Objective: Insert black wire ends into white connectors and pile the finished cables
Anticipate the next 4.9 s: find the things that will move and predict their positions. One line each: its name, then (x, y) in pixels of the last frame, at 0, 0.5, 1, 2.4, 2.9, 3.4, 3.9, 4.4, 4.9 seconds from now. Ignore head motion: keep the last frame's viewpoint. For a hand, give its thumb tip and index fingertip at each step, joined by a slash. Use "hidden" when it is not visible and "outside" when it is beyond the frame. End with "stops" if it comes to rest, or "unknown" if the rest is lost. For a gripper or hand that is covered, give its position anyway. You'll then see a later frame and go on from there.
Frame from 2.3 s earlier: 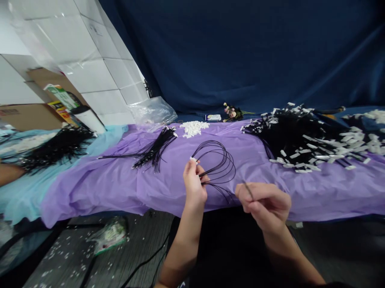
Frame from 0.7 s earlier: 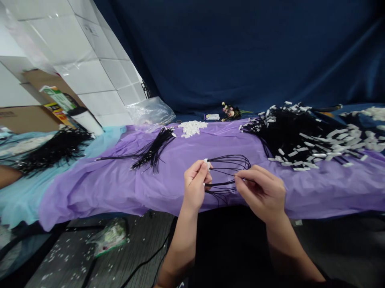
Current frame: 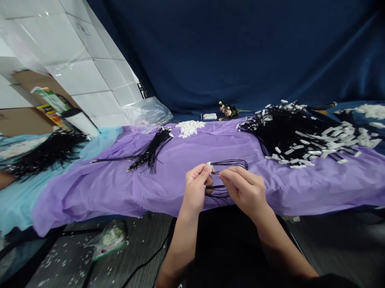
looped black wire cable with white connectors: (225, 174) (215, 160) (201, 153) (215, 159) (226, 162) (231, 164) (233, 166) (239, 169) (200, 155)
left hand: (211, 164)/(214, 173) (191, 154)/(196, 160) (178, 155)/(184, 157) (192, 154)/(197, 161) (200, 159)/(207, 164) (205, 165)/(214, 167) (212, 168)/(218, 168) (218, 170)/(226, 175) (175, 151)/(181, 156)
right hand: (224, 177)/(218, 176) (242, 175)/(247, 169) (222, 187)/(220, 184) (290, 157)/(281, 151) (238, 176)/(238, 179) (235, 176)/(236, 180) (235, 175)/(234, 175) (230, 179)/(228, 179) (250, 178)/(251, 171)

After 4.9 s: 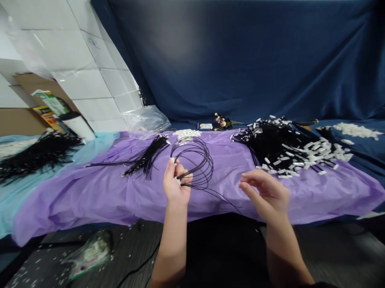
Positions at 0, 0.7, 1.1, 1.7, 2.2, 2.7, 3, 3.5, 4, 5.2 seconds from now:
looped black wire cable with white connectors: (196, 163) (152, 172) (149, 174) (158, 155) (166, 160) (196, 163) (222, 175) (236, 178) stops
left hand: (173, 159)/(179, 164) (173, 160)/(170, 162) (171, 160)/(168, 163) (154, 162)/(160, 165) (168, 166)/(168, 166) (175, 163)/(181, 167) (198, 165)/(203, 173) (214, 172)/(220, 183) (217, 175)/(222, 185) (218, 173)/(223, 180)
right hand: (240, 186)/(241, 178) (220, 236)/(214, 219) (222, 242)/(218, 240) (215, 239)/(205, 222) (219, 230)/(222, 175) (315, 192)/(294, 191) (235, 194)/(237, 195) (227, 189)/(226, 190) (228, 189)/(226, 191) (224, 183)/(225, 185)

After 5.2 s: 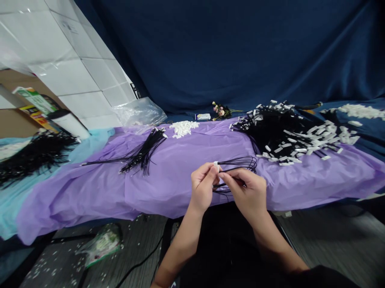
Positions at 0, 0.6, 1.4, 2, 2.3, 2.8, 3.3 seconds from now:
looped black wire cable with white connectors: (235, 168) (197, 155) (212, 161) (226, 166) (228, 167) (229, 170) (230, 172)
left hand: (214, 165)/(220, 172) (178, 154)/(181, 157) (190, 157)/(196, 162) (200, 167)/(209, 170) (202, 168)/(211, 171) (208, 172)/(215, 172) (210, 174)/(217, 174)
right hand: (221, 175)/(222, 178) (218, 192)/(209, 181) (253, 168)/(245, 168) (227, 180)/(225, 182) (229, 180)/(228, 182) (232, 178)/(233, 185) (232, 179)/(233, 188)

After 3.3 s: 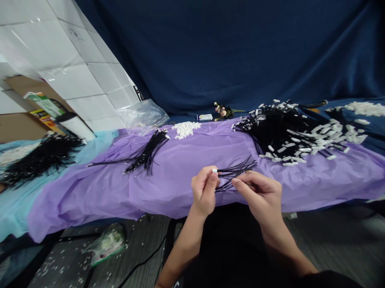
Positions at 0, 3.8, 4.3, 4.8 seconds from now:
black wire bundle with a white connector: (111, 162) (111, 162) (100, 160) (147, 109)
right hand: (234, 180)/(235, 188) (134, 147)/(133, 147) (105, 160)/(105, 161) (145, 108)/(142, 110)

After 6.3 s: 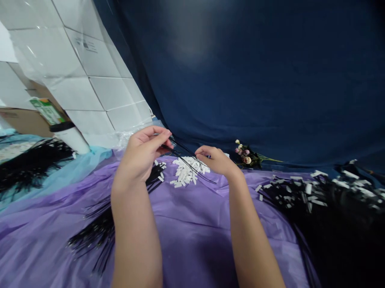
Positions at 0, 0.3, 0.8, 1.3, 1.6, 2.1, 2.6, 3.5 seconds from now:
black wire bundle with a white connector: (188, 156) (182, 165) (188, 162) (192, 162) (195, 159) (196, 165) (202, 169) (195, 174)
small white connector: hidden hidden hidden hidden (210, 160) (217, 145) (212, 149) (223, 142)
left hand: (174, 133)/(170, 135) (172, 133)/(169, 135) (177, 136)/(174, 138) (177, 143)/(176, 145) (179, 143)/(180, 145) (187, 142)/(190, 141) (202, 146)/(207, 147) (206, 141)/(199, 142)
right hand: (199, 155)/(196, 158) (204, 165)/(206, 164) (201, 171)/(204, 168) (204, 166)/(205, 164) (208, 159)/(208, 157) (217, 151)/(215, 143) (207, 154)/(215, 151) (219, 146)/(224, 143)

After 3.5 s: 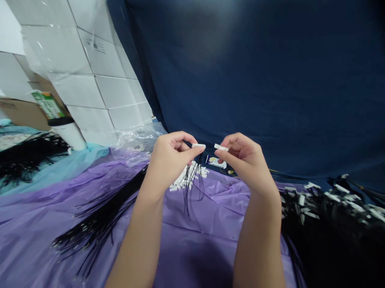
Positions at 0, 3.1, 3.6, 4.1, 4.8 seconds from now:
black wire bundle with a white connector: (192, 178) (222, 197) (223, 200) (222, 206) (219, 204)
small white connector: (221, 148) (208, 138) (218, 142) (222, 144) (218, 145)
left hand: (205, 146)/(198, 147) (209, 140)/(210, 149) (221, 143)/(217, 154) (224, 146)/(220, 157) (219, 146)/(217, 157)
right hand: (217, 152)/(222, 149) (268, 171)/(265, 156) (219, 170)/(214, 175) (221, 168)/(217, 171) (229, 172)/(223, 171)

